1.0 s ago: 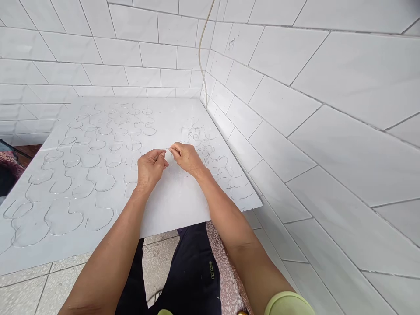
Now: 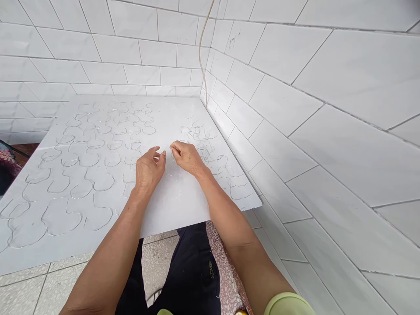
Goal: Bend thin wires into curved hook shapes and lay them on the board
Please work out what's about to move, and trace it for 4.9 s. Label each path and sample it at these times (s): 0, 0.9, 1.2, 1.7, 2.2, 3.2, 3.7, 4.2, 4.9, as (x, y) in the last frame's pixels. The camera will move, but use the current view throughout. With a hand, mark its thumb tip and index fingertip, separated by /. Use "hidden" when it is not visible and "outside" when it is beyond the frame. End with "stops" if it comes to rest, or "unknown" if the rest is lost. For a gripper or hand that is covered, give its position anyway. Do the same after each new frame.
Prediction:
thin metal wire: (169, 153) (165, 153) (173, 150) (172, 151) (172, 156) (171, 152) (176, 151) (164, 145) (166, 147)
left hand: (166, 154)/(163, 149) (163, 151)/(165, 149) (168, 151)/(170, 154) (167, 152)/(168, 155) (172, 160)/(171, 165) (164, 152)/(166, 156) (156, 147)/(154, 144) (165, 144)/(171, 149) (166, 150)/(172, 153)
right hand: (173, 149)/(173, 155) (170, 150)/(170, 155) (179, 143)/(177, 147) (176, 139)/(175, 146) (173, 145)/(169, 149) (178, 141)/(174, 143) (180, 140)/(175, 144) (166, 150)/(161, 143) (170, 144)/(165, 143)

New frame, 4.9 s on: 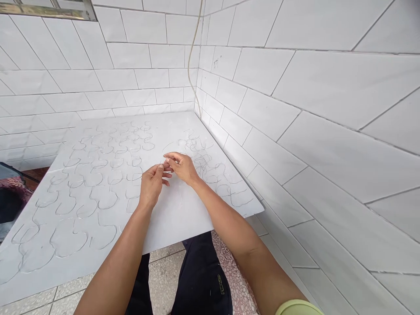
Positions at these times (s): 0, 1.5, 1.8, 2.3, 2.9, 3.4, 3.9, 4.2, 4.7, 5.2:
left hand: (165, 165)/(171, 167) (161, 165)/(160, 168) (161, 165)/(160, 169) (161, 164)/(158, 169) (163, 167)/(159, 170) (155, 159)/(160, 165) (160, 166)/(162, 166) (157, 166)/(160, 165) (160, 165)/(162, 167) (160, 166)/(161, 169)
right hand: (169, 158)/(164, 158) (166, 169)/(171, 178) (165, 171)/(172, 177) (166, 172)/(172, 179) (166, 172)/(172, 180) (167, 167)/(170, 176) (168, 164)/(174, 172) (166, 165)/(172, 173) (168, 168)/(173, 175) (164, 173)/(169, 180)

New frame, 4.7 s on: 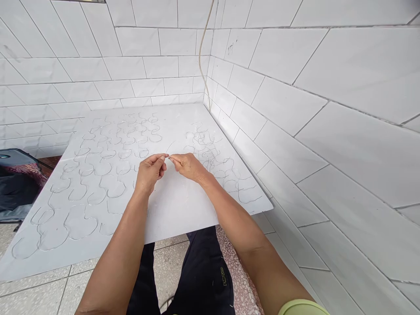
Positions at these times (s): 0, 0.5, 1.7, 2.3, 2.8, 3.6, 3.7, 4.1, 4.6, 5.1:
thin metal wire: (168, 155) (166, 160) (166, 163) (168, 159) (174, 158) (175, 161) (176, 162) (174, 158) (175, 161) (171, 159)
left hand: (167, 157)/(169, 159) (166, 158)/(168, 161) (166, 162)/(163, 166) (167, 157)/(163, 163) (172, 161)/(167, 167) (176, 163)/(171, 169) (176, 162)/(170, 168) (173, 159)/(168, 165) (174, 162)/(170, 166) (169, 156)/(166, 163)
right hand: (174, 160)/(179, 168) (171, 165)/(175, 172) (170, 167)/(170, 174) (171, 158)/(170, 159) (175, 155)/(177, 159) (175, 155)/(182, 163) (176, 155)/(178, 161) (178, 150)/(174, 150) (177, 154)/(172, 155) (170, 160)/(175, 167)

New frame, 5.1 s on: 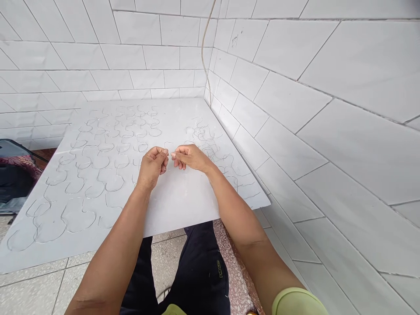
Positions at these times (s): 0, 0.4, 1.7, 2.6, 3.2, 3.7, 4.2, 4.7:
left hand: (168, 151)/(165, 158) (169, 151)/(171, 154) (167, 152)/(169, 151) (169, 151)/(170, 157) (166, 152)/(163, 144) (161, 152)/(165, 154) (165, 152)/(168, 158) (166, 157)/(170, 162)
right hand: (170, 154)/(175, 161) (175, 151)/(176, 156) (177, 151)/(175, 155) (182, 149)/(177, 154) (174, 159)/(177, 168) (172, 164)/(171, 172) (178, 153)/(174, 158) (178, 152)/(174, 156)

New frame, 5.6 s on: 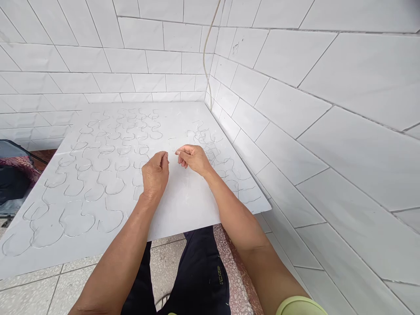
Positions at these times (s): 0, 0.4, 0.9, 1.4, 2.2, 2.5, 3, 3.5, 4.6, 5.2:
thin metal wire: (173, 150) (170, 148) (152, 153) (157, 177) (165, 142) (149, 139) (149, 142) (158, 145) stops
thin metal wire: hidden hidden hidden hidden hidden hidden hidden (188, 151) (202, 142) (194, 140)
left hand: (166, 156)/(170, 161) (159, 146)/(156, 145) (156, 161)/(152, 155) (164, 156)/(168, 157) (191, 178)/(190, 186) (198, 187)/(195, 195) (198, 189)/(195, 196) (197, 186)/(192, 195) (191, 179)/(184, 192) (186, 177)/(188, 172)
right hand: (177, 152)/(176, 157) (177, 152)/(176, 157) (172, 152)/(171, 158) (173, 170)/(177, 178) (177, 146)/(177, 149) (163, 144)/(163, 146) (163, 142)/(164, 144) (192, 154)/(192, 154) (202, 139)/(205, 139) (201, 132)/(203, 133)

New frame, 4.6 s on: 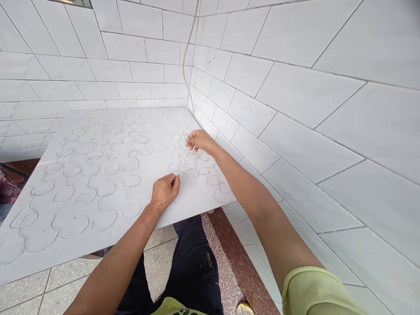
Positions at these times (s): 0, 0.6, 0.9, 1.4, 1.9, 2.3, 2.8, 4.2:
thin metal wire: (186, 144) (180, 144) (162, 144) (161, 159) (160, 163) (160, 164) (155, 166) (154, 165)
left hand: (178, 178)/(173, 189) (174, 176)/(176, 172) (168, 171)/(168, 167) (156, 165)/(164, 166) (152, 163)/(160, 171) (151, 163)/(159, 171) (146, 162)/(155, 165) (153, 167)/(151, 163)
right hand: (186, 142)/(189, 142) (185, 136)/(187, 137) (169, 138)/(171, 143) (166, 148)/(165, 153) (163, 151)/(164, 156) (163, 151)/(165, 157) (158, 156)/(159, 160) (159, 162)/(157, 165)

